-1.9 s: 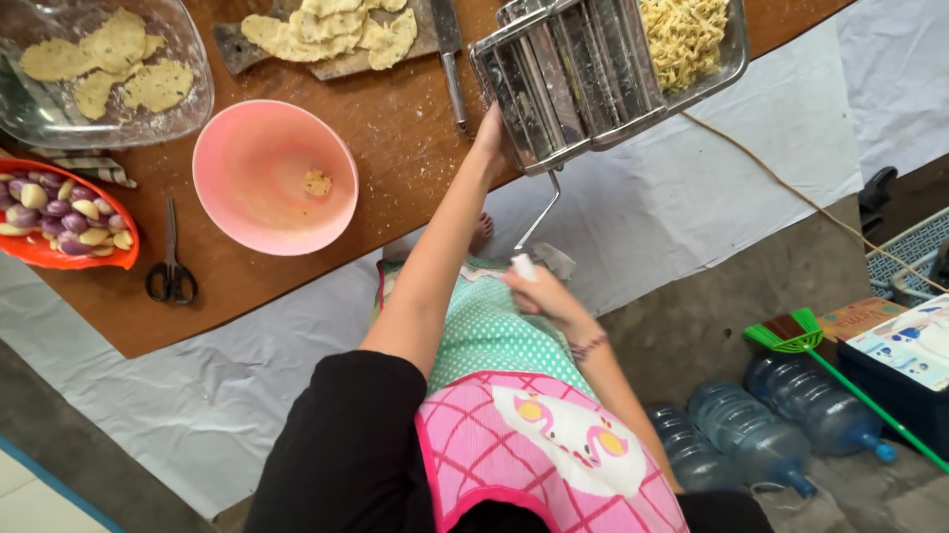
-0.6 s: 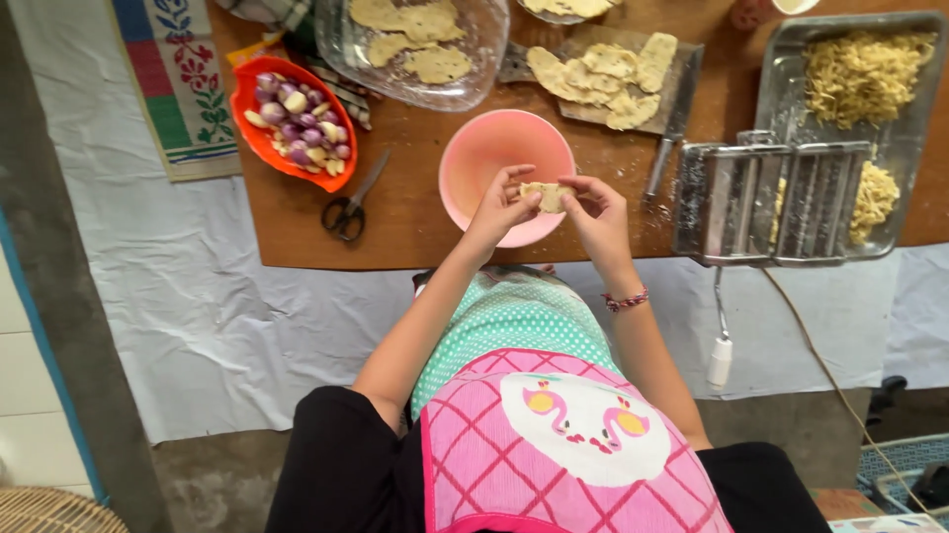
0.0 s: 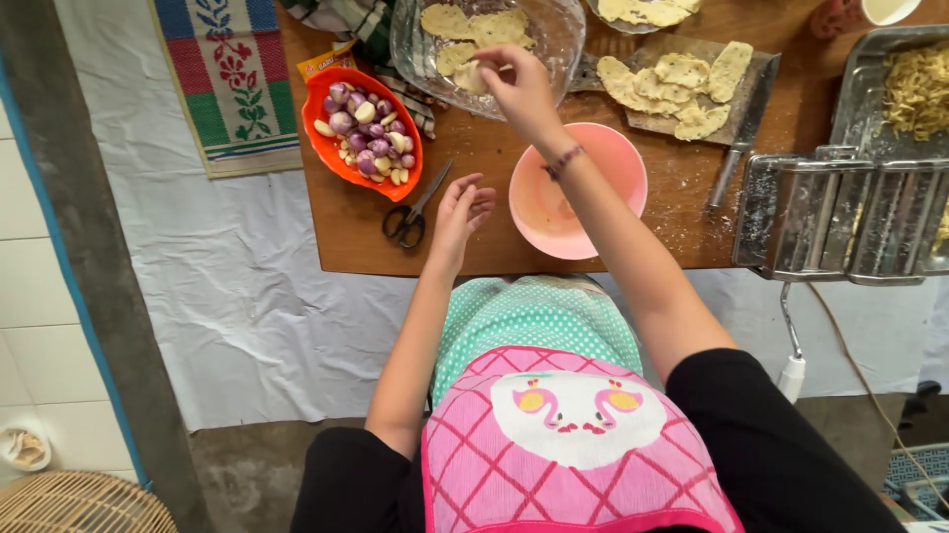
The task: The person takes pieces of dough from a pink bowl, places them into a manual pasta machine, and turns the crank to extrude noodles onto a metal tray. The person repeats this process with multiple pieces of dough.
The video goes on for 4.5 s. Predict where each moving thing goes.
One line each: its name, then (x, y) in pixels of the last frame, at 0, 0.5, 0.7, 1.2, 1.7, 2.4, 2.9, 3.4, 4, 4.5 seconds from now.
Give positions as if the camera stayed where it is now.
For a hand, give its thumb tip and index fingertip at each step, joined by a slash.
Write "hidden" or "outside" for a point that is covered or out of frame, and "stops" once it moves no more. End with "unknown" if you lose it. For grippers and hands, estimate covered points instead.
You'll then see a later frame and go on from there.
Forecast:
pasta machine crank with white handle: (792, 378) (792, 378) (792, 378) (792, 378) (792, 378) (792, 378) (792, 378) (832, 367) (698, 316) (855, 357)
flattened dough piece: (470, 77) (489, 85) stops
small dough piece: (579, 203) (579, 203) (580, 200) (584, 191) (588, 181) (625, 207) (745, 249) (849, 225) (845, 230) (791, 227)
left hand: (472, 187)/(481, 178) (506, 174)/(518, 173) (536, 168)/(546, 166) (539, 174)/(548, 171) (559, 185)/(566, 183) (642, 201)/(640, 196) (773, 261)/(775, 237) (860, 233)/(876, 232) (852, 231)/(878, 226) (794, 200)/(796, 211)
right hand: (481, 70)/(472, 58) (586, 192)/(587, 184) (583, 216)/(580, 204) (560, 225)/(556, 229) (595, 187)/(597, 166) (643, 207)/(642, 196) (763, 272)/(783, 252) (840, 354)/(845, 377) (705, 332)/(700, 321) (848, 348)/(857, 364)

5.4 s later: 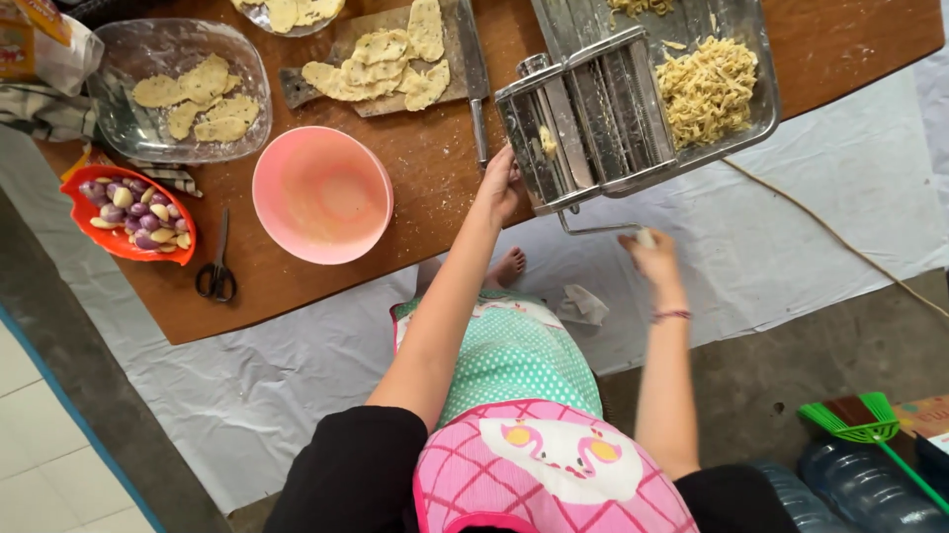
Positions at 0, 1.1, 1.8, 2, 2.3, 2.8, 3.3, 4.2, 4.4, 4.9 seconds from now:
pink plastic bowl: (322, 194) (322, 194) (322, 194) (322, 194) (322, 194) (322, 194) (322, 194) (310, 184) (297, 178) (299, 167)
pasta machine crank with white handle: (645, 238) (534, 256) stops
small dough piece: (547, 141) (491, 149) (373, 227) (332, 239) (296, 233) (335, 207) (375, 84) (359, 72) stops
left hand: (523, 141)/(524, 141) (500, 144)/(494, 136) (367, 217)/(378, 206) (317, 226)/(329, 214) (261, 236)/(267, 217) (219, 234)/(228, 225) (242, 236)/(250, 240) (270, 231)/(265, 219) (233, 231)/(219, 206) (221, 216)/(239, 207)
right hand: (619, 236)/(629, 241) (512, 260)/(536, 255) (382, 247)/(383, 201) (332, 249)/(336, 217) (309, 239)/(316, 234) (330, 208)/(336, 202) (378, 76)/(382, 86) (331, 197)/(354, 182) (336, 188)/(346, 173) (341, 174)/(346, 169)

